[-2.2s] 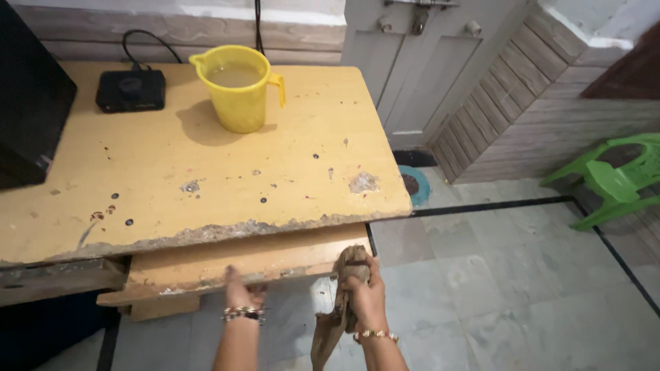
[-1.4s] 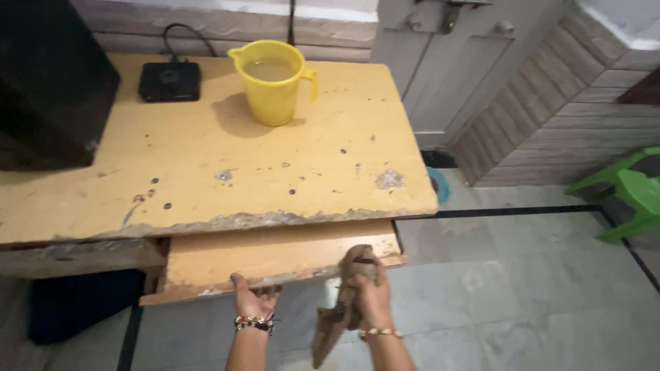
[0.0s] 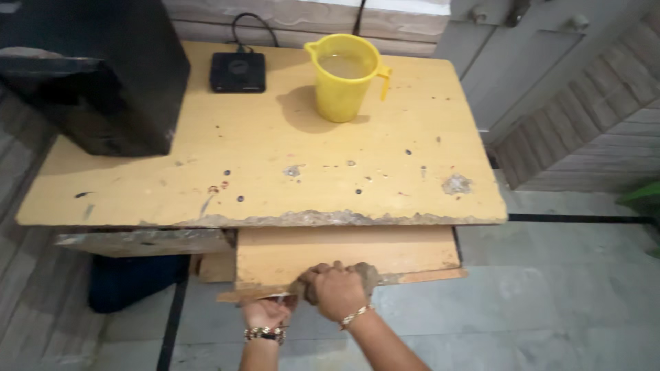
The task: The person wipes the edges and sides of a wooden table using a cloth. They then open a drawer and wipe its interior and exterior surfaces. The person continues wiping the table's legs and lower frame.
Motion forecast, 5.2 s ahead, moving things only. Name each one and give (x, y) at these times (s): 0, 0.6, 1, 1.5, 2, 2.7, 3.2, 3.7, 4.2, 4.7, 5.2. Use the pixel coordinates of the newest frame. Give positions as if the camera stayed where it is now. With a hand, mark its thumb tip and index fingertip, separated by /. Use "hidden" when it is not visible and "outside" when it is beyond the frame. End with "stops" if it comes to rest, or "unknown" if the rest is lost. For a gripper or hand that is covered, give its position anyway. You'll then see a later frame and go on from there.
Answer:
brown cloth: (335, 281) (416, 260) (351, 265) (452, 265) (299, 250) (410, 254) (375, 248) (380, 243) (404, 245) (339, 251) (337, 247)
sliding wooden keyboard tray: (345, 258) (350, 251) (345, 254) (346, 258) (350, 245) (353, 253) (359, 247) (345, 251) (357, 250) (349, 256) (348, 257)
left hand: (244, 280)/(276, 262) (264, 281)/(267, 284) (272, 281)/(281, 280) (281, 297)/(261, 258) (262, 284)/(257, 257) (347, 263)/(350, 263) (361, 260)/(363, 256) (322, 317)/(315, 308) (271, 294)/(265, 252) (257, 288)/(257, 259) (251, 295)/(258, 260)
right hand: (320, 294)/(305, 278) (379, 267)/(377, 238) (347, 287)/(321, 268) (443, 268)/(422, 243) (274, 261)/(259, 242) (407, 273)/(388, 256) (368, 267)/(356, 238) (380, 273)/(358, 248) (384, 238)/(392, 217) (310, 246)/(309, 221) (307, 237)/(313, 223)

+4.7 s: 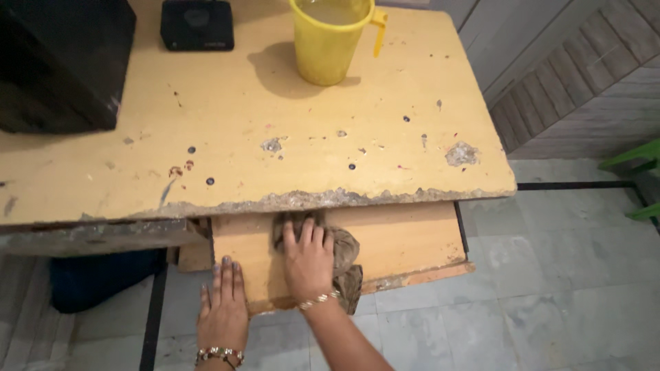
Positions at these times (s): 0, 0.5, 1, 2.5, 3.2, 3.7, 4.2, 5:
brown cloth: (328, 250) (326, 246) (267, 248) (319, 238) (379, 258) (338, 265) (467, 254) (374, 236)
left hand: (236, 298)/(234, 265) (229, 306)/(235, 266) (249, 302)/(234, 272) (234, 298)/(241, 258) (230, 294)/(234, 256) (227, 306)/(232, 258) (221, 303)/(227, 260) (221, 310)/(227, 263)
right hand: (294, 246)/(291, 218) (290, 237)/(296, 219) (240, 265)/(217, 244) (306, 245)/(292, 222) (369, 277)/(347, 269) (315, 291)/(304, 291) (426, 254)/(429, 257) (351, 256)/(350, 221)

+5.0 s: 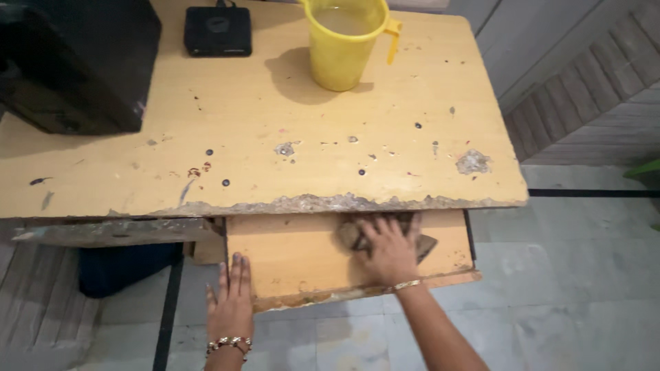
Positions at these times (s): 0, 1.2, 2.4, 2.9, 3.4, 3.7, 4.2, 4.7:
brown cloth: (384, 235) (420, 236) (358, 282) (334, 268) (306, 284) (271, 284) (253, 265) (253, 283)
sliding wooden keyboard tray: (349, 256) (336, 228) (351, 234) stops
left hand: (237, 302)/(243, 257) (302, 232)/(299, 233) (243, 221)/(255, 187) (247, 246)/(270, 207) (246, 244)/(266, 207) (237, 231)/(257, 213) (244, 231)/(255, 204) (243, 220)/(255, 198)
right hand: (360, 254)/(360, 220) (438, 228)/(434, 218) (354, 294)/(371, 261) (328, 278)/(348, 257) (302, 294)/(317, 275) (268, 299)/(273, 283) (241, 279)/(252, 258) (252, 292)/(253, 268)

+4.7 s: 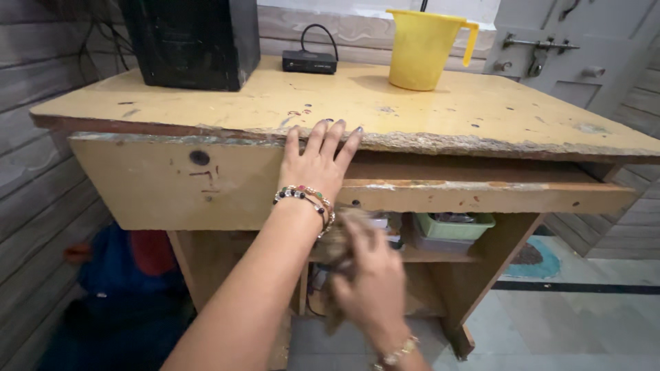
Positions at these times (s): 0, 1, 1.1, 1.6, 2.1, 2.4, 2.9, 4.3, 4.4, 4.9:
brown cloth: (345, 247) (392, 204) (363, 201) (524, 209) (454, 187) (573, 194) (609, 222) (573, 217) (587, 214) (572, 214)
left hand: (336, 163)/(356, 127) (320, 189)/(358, 132) (333, 181)/(364, 127) (349, 209)/(360, 134) (385, 212)/(408, 138) (388, 215)/(410, 136) (385, 224)/(405, 138) (460, 204)/(503, 168) (453, 204)/(502, 170) (459, 204)/(506, 169)
right hand: (339, 272)/(351, 212) (366, 226)/(378, 180) (348, 233)/(355, 181) (507, 226)/(538, 170) (449, 213)/(449, 174) (558, 223)/(578, 177) (586, 237)/(627, 191) (550, 239)/(582, 197) (559, 232)/(603, 191) (540, 230)/(592, 190)

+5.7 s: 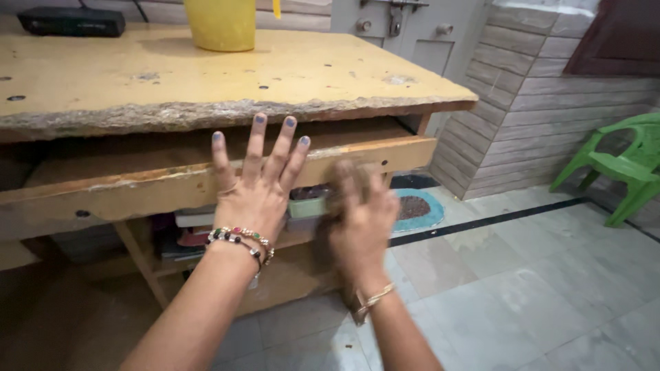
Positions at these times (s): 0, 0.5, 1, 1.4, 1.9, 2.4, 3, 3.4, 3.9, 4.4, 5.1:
brown cloth: (349, 194) (332, 182) (351, 173) (262, 193) (322, 173) (316, 174) (327, 172) (304, 172) (173, 190) (255, 179) (230, 177)
left hand: (262, 185)/(305, 136) (265, 187)/(303, 138) (198, 162)/(205, 101) (189, 165)/(190, 107) (186, 167)/(191, 110) (173, 169)/(187, 110) (185, 168)/(198, 108) (140, 217)/(124, 100) (103, 222)/(66, 116) (93, 207)/(68, 108) (80, 218)/(52, 109)
right hand: (346, 215)/(347, 165) (315, 216)/(336, 158) (322, 200)/(361, 138) (255, 221)/(253, 164) (296, 207)/(329, 146) (320, 197)/(298, 151) (317, 207)/(328, 147) (296, 211)/(291, 149) (173, 230)/(145, 165) (249, 210)/(245, 161) (231, 210)/(204, 152)

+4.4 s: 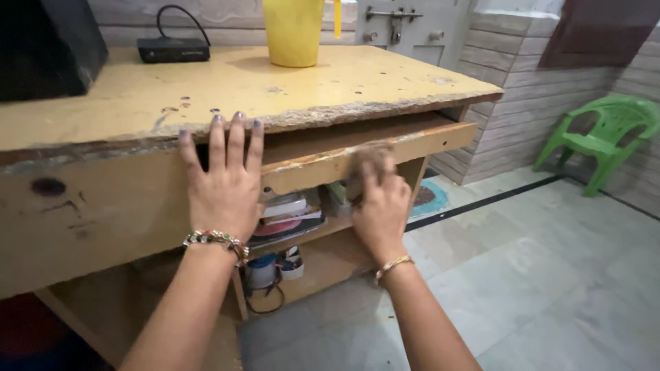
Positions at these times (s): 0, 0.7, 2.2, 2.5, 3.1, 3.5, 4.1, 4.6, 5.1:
brown cloth: (369, 170) (359, 169) (343, 197) (303, 206) (192, 258) (137, 290) (157, 231) (127, 248) (144, 225)
left hand: (256, 200)/(255, 125) (250, 209)/(246, 126) (246, 185)/(252, 129) (245, 179)/(245, 131) (23, 228)/outside outside outside (76, 246)/(9, 159) (83, 255)/(5, 162)
right hand: (361, 196)/(365, 156) (351, 196)/(352, 150) (312, 230)/(338, 170) (275, 244)/(288, 182) (181, 300)/(172, 234) (136, 319)/(123, 250) (156, 267)/(131, 215) (134, 293)/(109, 233) (121, 250)/(102, 205)

